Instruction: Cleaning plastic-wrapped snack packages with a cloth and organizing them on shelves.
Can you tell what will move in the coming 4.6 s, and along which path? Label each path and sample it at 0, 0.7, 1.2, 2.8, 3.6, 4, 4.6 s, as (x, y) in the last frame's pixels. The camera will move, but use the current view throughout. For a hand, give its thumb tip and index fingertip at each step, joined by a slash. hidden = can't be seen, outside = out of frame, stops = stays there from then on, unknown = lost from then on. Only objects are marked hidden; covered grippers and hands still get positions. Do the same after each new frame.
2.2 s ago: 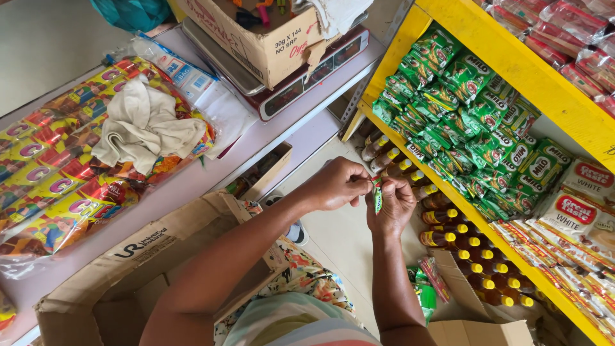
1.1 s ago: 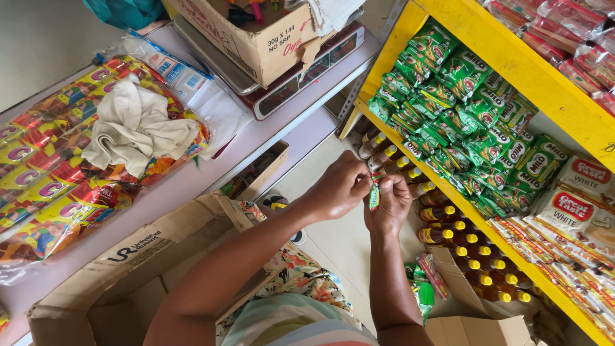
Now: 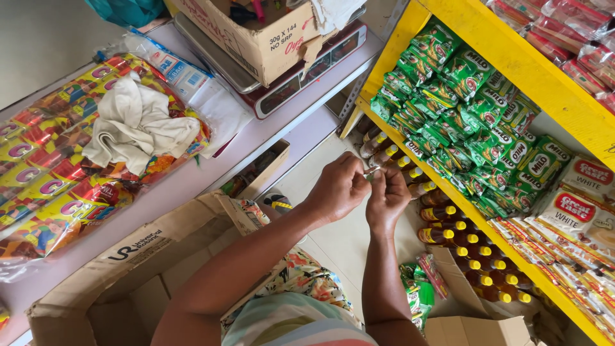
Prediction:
white cloth: (136, 126) (136, 126) (136, 126) (136, 126) (190, 126) (111, 148) (133, 89)
left hand: (361, 178)/(359, 179) (359, 167)/(358, 170) (363, 163)/(357, 162) (357, 220)/(412, 187) (173, 149)/(172, 140) (76, 164)/(53, 146) (79, 191)/(42, 189)
right hand: (379, 172)/(375, 173) (370, 174)/(376, 168) (371, 173)/(371, 172) outside (209, 178)/(210, 151) (136, 126)/(129, 106) (132, 117)/(130, 89)

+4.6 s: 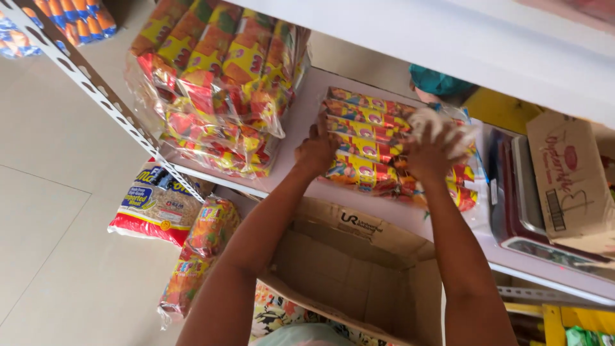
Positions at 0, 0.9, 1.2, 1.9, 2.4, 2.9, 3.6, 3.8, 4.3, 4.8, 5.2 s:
white cloth: (438, 130) (360, 98) (353, 138) (459, 156) (373, 105) (343, 90) (351, 123) (386, 131) (448, 166) (367, 120) (369, 100)
left hand: (336, 141)/(321, 117) (333, 137)/(311, 120) (331, 138)/(312, 118) (333, 134)/(311, 116) (332, 136)/(311, 118) (332, 135)/(308, 117) (326, 136)/(310, 116) (328, 130)/(308, 114) stops
right hand: (413, 140)/(431, 125) (349, 111)/(356, 100) (351, 156)/(352, 142) (467, 154)/(465, 153) (352, 120)/(360, 104) (335, 100)/(339, 89) (343, 144)/(345, 128) (372, 149)/(382, 142) (429, 177)/(435, 185) (351, 138)/(353, 120) (348, 111)/(356, 94)

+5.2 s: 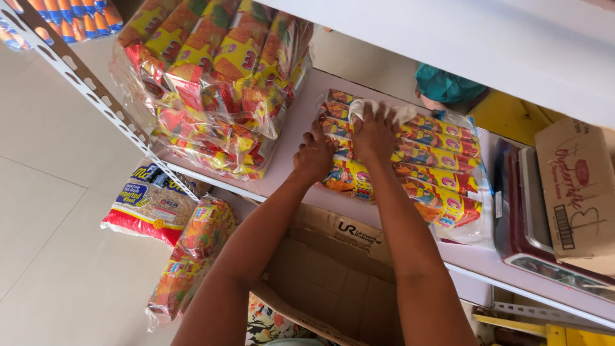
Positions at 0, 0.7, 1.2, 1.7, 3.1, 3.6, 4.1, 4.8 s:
white cloth: (378, 111) (357, 142) (474, 170) (479, 171) (368, 126) (476, 138) (409, 119) (447, 134)
flat plastic-wrapped pack of yellow-red snacks: (401, 156) (401, 156) (401, 156) (394, 160) (433, 152) (425, 150) stops
left hand: (335, 141)/(314, 123) (334, 139)/(313, 119) (337, 134)/(315, 116) (352, 121)/(327, 121) (325, 126)/(322, 125) (324, 122)/(320, 128) (324, 121)/(320, 131) (320, 123)/(317, 133)
right hand: (355, 121)/(364, 104) (355, 164)/(346, 147) (471, 181)/(477, 181) (490, 159)/(481, 164) (352, 125)/(361, 115) (493, 132)/(495, 128) (376, 121)/(395, 105) (434, 138)/(448, 121)

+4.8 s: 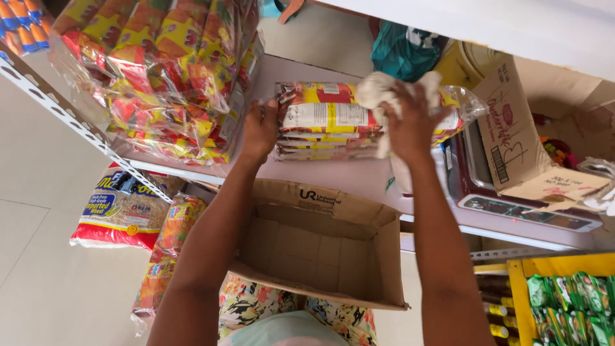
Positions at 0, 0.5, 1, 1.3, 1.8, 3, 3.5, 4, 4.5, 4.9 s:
white cloth: (392, 96) (468, 131) (448, 142) (370, 121) (346, 117) (317, 105) (313, 89) (319, 94) (381, 110) (376, 103)
flat plastic-wrapped pack of yellow-red snacks: (373, 117) (374, 119) (345, 121) (338, 118) stops
left hand: (273, 99)/(273, 111) (278, 110)/(280, 111) (259, 134)/(267, 123) (314, 142)/(312, 124) (319, 156)/(311, 126) (284, 111)/(261, 103) (311, 154)/(279, 112) (307, 150)/(275, 109) (309, 148)/(296, 116) (325, 168)/(319, 120)
right hand: (381, 102)/(391, 83) (481, 119)/(470, 123) (469, 128)/(458, 130) (386, 104)/(394, 94) (324, 126)/(340, 107) (308, 129)/(312, 108) (306, 101)/(311, 91) (320, 102)/(330, 86) (366, 117)/(381, 108) (357, 112)/(375, 103)

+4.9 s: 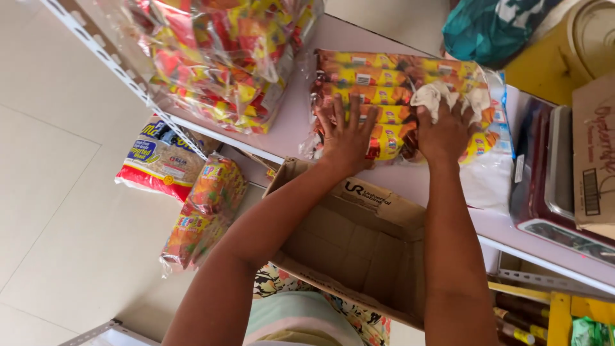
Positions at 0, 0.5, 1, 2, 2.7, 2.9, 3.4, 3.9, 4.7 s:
white cloth: (444, 99) (439, 98) (426, 79) (389, 112) (423, 109) (434, 102) (458, 103) (453, 111) (402, 117)
left hand: (369, 165)/(372, 109) (393, 127)/(394, 127) (387, 154)/(391, 132) (383, 174)/(387, 152) (383, 173)/(387, 150) (382, 173)/(385, 149) (384, 171)/(387, 146) (386, 166)/(387, 142) (386, 169)/(379, 144)
right hand: (419, 107)/(442, 98) (432, 106)/(440, 101) (418, 94)/(433, 76) (385, 136)/(384, 121) (404, 126)/(417, 104) (422, 109)/(434, 94) (437, 100)/(462, 97) (425, 113)/(450, 116) (391, 121)/(400, 129)

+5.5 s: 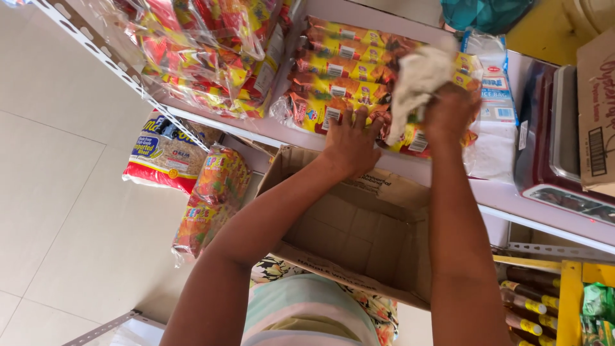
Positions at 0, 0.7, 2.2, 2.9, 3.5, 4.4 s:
white cloth: (421, 82) (377, 89) (316, 76) (376, 86) (313, 62) (373, 85)
left hand: (378, 150)/(377, 121) (372, 76)/(370, 70) (345, 92)/(331, 69) (422, 110)/(423, 77) (339, 65)/(329, 44) (415, 111)/(408, 88)
right hand: (428, 97)/(433, 94) (412, 94)/(408, 78) (395, 117)/(446, 93) (412, 134)/(447, 94) (397, 118)/(449, 92) (407, 124)/(444, 94)

